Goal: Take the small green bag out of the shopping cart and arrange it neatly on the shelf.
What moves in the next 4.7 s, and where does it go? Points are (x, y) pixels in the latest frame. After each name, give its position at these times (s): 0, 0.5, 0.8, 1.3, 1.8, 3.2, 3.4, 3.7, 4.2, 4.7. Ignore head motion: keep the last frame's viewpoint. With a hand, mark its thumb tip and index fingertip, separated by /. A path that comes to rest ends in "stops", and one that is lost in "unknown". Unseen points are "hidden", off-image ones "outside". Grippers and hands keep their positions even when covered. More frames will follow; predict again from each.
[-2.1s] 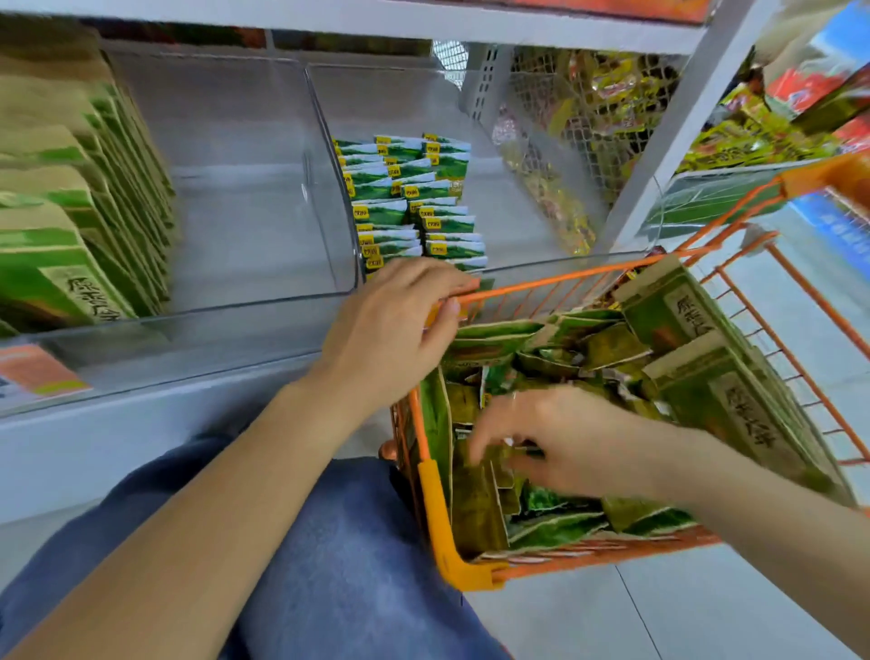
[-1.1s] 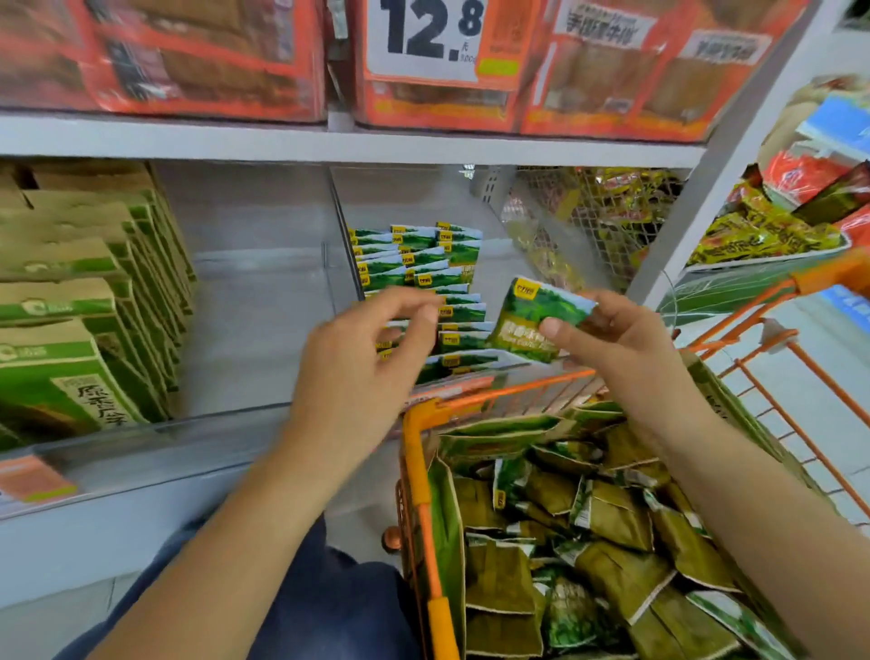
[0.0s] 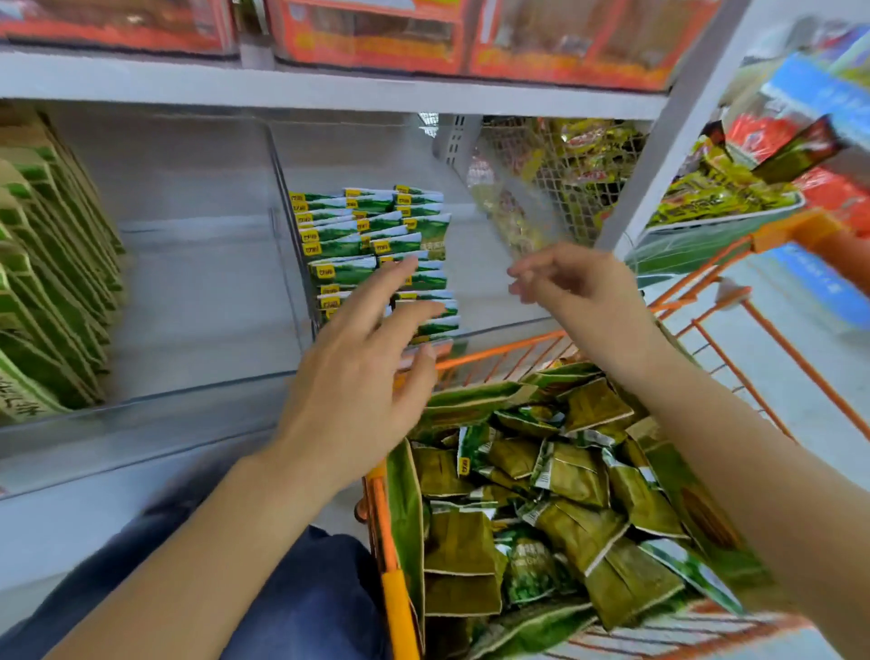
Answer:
small green pea snack bag: hidden hidden (524, 447) (436, 330) (467, 235) (440, 245) (440, 245) (440, 245) (440, 245) hidden
small green pea snack bag: hidden hidden hidden hidden hidden (625, 477) (551, 479) (496, 382) (482, 259) (450, 260)
left hand: (430, 342)/(435, 307) (426, 383)/(446, 350) (461, 380)/(472, 333) (430, 326)/(423, 327) (340, 267)/(301, 221) (467, 413)/(483, 391) (534, 429)/(538, 378) (487, 384)/(477, 363) (355, 286)/(321, 236) (372, 284)/(342, 238)
right hand: (521, 276)/(509, 275) (556, 478)/(532, 413) (516, 437)/(512, 403) (468, 337)/(449, 322) (479, 228)/(479, 218) (614, 453)/(626, 461) (573, 428)/(572, 446) (528, 391)/(508, 378) (480, 261)/(490, 250) (454, 246)/(476, 232)

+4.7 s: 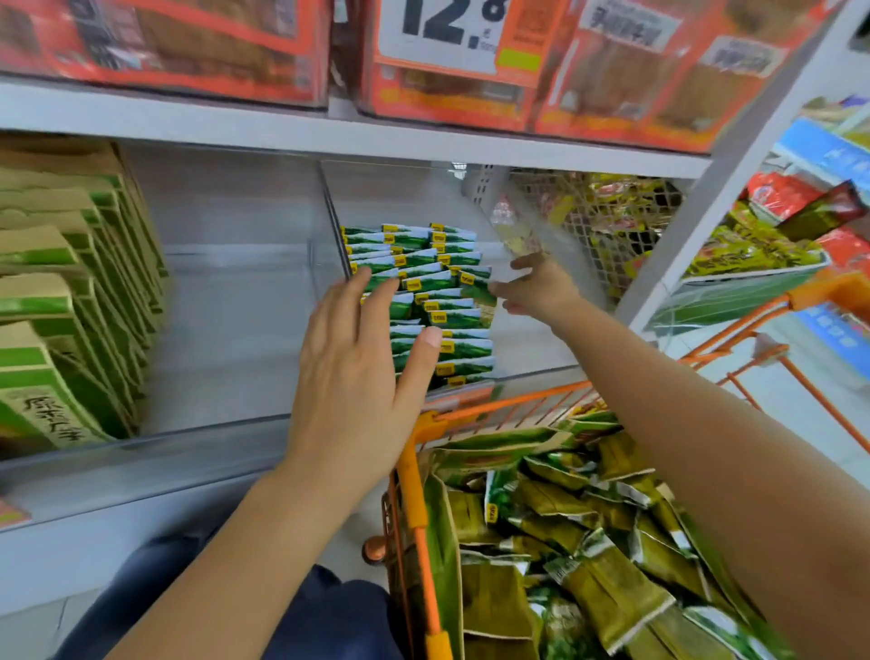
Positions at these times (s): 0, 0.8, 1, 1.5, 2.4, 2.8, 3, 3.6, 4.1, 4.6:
green and tan sunflower seed bag: (830, 590) (820, 614) outside outside outside outside stops
green and tan sunflower seed bag: hidden hidden hidden hidden hidden hidden (727, 450) (720, 447) (347, 525) outside
left hand: (430, 326)/(395, 277) (649, 609)/(598, 498) (621, 538)/(622, 495) (341, 506)/(334, 488) outside (173, 477)/(199, 425) (496, 485)/(500, 468) (513, 494)/(528, 482) (302, 481)/(266, 428) outside
right hand: (487, 286)/(508, 272) (754, 568)/(779, 547) (796, 551)/(850, 573) (405, 550)/(380, 474) (44, 415)/(111, 439) (484, 451)/(470, 451) (704, 503)/(692, 490) (720, 444)/(737, 449) (404, 532)/(393, 414) outside

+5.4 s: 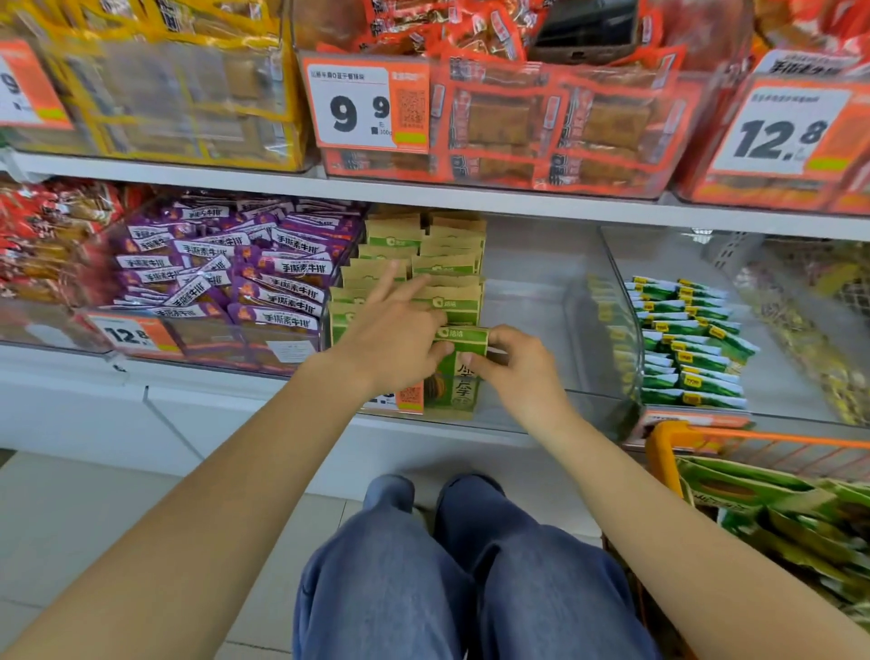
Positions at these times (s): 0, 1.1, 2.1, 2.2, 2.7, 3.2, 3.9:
green and tan sunflower seed bag: (454, 370) (447, 361) (435, 365) stops
small green pea snack bag: hidden hidden hidden hidden (818, 518) (859, 497) (865, 435)
left hand: (464, 341)/(444, 331) (430, 338)/(419, 319) (720, 452)/(724, 430) (771, 476)/(772, 449) (720, 465)/(732, 465) (791, 470)/(791, 446) (854, 435)/(851, 420)
right hand: (459, 355)/(460, 347) (453, 292)/(449, 293) (841, 472)/(815, 467) outside (812, 519)/(821, 513) outside (863, 455)/(839, 439)

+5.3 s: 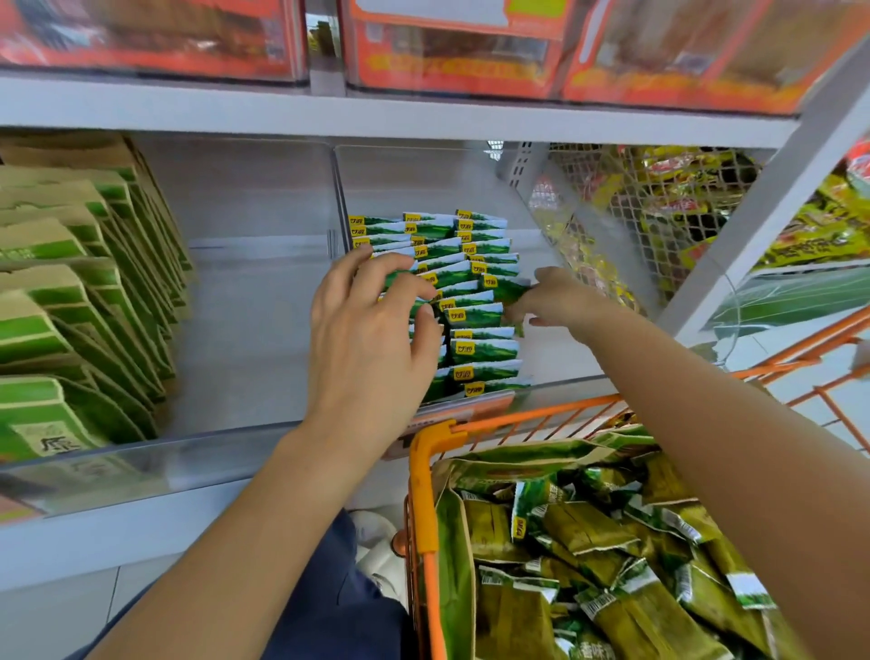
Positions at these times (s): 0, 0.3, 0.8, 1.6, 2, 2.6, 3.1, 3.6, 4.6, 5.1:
small green pea snack bag: (506, 295) (511, 293) (513, 296) (505, 293) (509, 313) (509, 313) (509, 313) hidden hidden hidden
small green pea snack bag: hidden hidden hidden hidden hidden (581, 529) (601, 451) (517, 324) (505, 308) (512, 319)
left hand: (416, 305)/(423, 295) (403, 261)/(394, 230) (400, 260)/(395, 232) (406, 270)/(397, 237) (426, 287)/(410, 242) (517, 441)/(536, 446) (589, 458)/(557, 442) (413, 331)/(394, 277) (411, 325)/(407, 295) (415, 324)/(405, 281)
right hand: (509, 317)/(517, 290) (512, 272)/(501, 333) (486, 287)/(494, 334) (500, 308)/(527, 259) (528, 291)/(562, 240) (599, 527)/(561, 489) (602, 442)/(589, 426) (517, 332)/(533, 310) (496, 325)/(515, 288) (547, 297)/(558, 270)

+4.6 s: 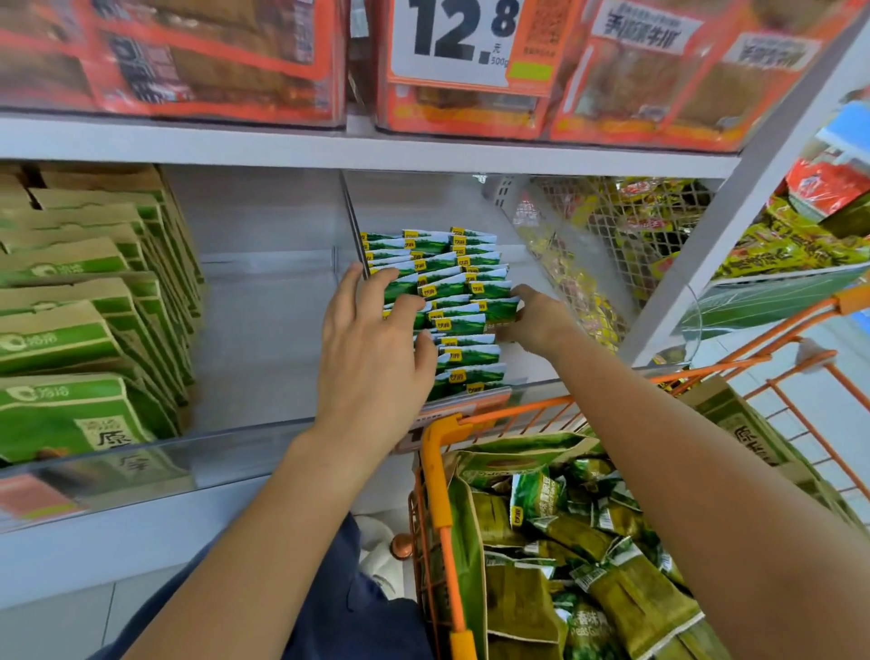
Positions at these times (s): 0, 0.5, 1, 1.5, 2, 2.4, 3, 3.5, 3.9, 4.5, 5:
green and tan sunflower seed bag: (517, 456) (517, 456) (520, 457) (556, 414) (408, 314) (277, 325) (277, 333) (306, 345) (317, 333) (262, 324) (252, 296)
left hand: (420, 330)/(414, 303) (425, 329)/(413, 291) (512, 382)/(523, 340) (468, 361)/(467, 327) (310, 354)/(323, 348) (56, 358)/(17, 296) outside/(30, 381) (25, 299)/(78, 289) (151, 339)/(100, 276) outside outside
right hand: (489, 332)/(505, 298) (537, 304)/(545, 281) (540, 471)/(520, 419) (607, 378)/(596, 379) (408, 338)/(395, 307) (247, 372)/(273, 324) (253, 361)/(254, 315) (287, 366)/(283, 326) (300, 353)/(305, 321) (257, 264)/(275, 281) (254, 258)/(258, 268)

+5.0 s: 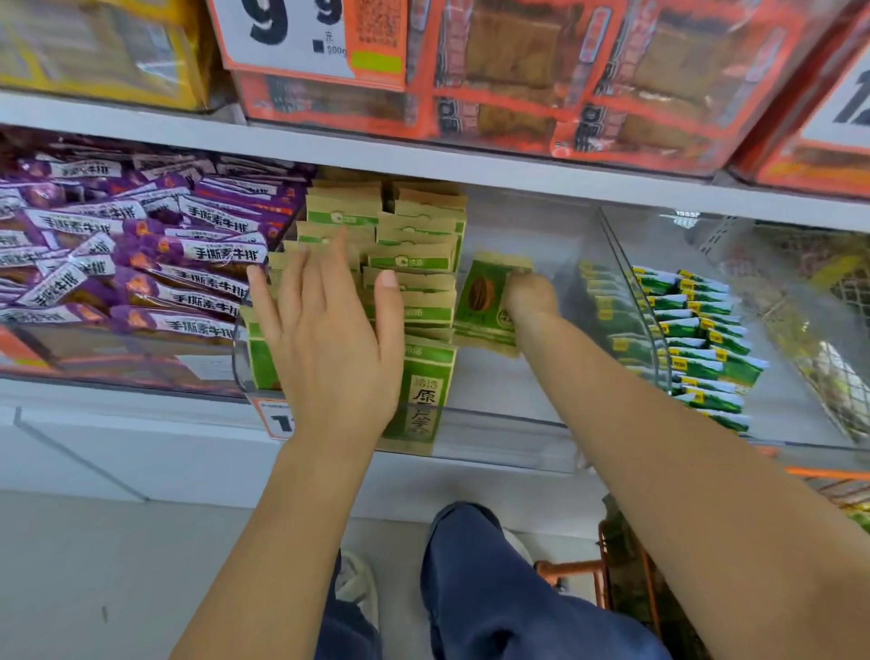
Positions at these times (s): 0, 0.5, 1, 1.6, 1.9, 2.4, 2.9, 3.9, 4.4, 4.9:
green and tan sunflower seed bag: (489, 303) (497, 250) (484, 243) (485, 330) stops
small green pea snack bag: outside outside outside outside outside outside outside (732, 369) (786, 403) (786, 403)
left hand: (376, 271)/(340, 237) (390, 261)/(383, 246) (387, 267)/(384, 255) (639, 425)/(641, 408) outside/(857, 565) outside (748, 396)/(712, 347) (719, 353)/(676, 313) (759, 385)/(736, 332) (784, 457)/(775, 408)
right hand: (512, 273)/(502, 281) (509, 255)/(513, 232) (492, 246)/(510, 240) (771, 478)/(746, 468) outside/(842, 628) outside outside (728, 390)/(757, 363) (863, 366)/outside (842, 643)/(799, 608)

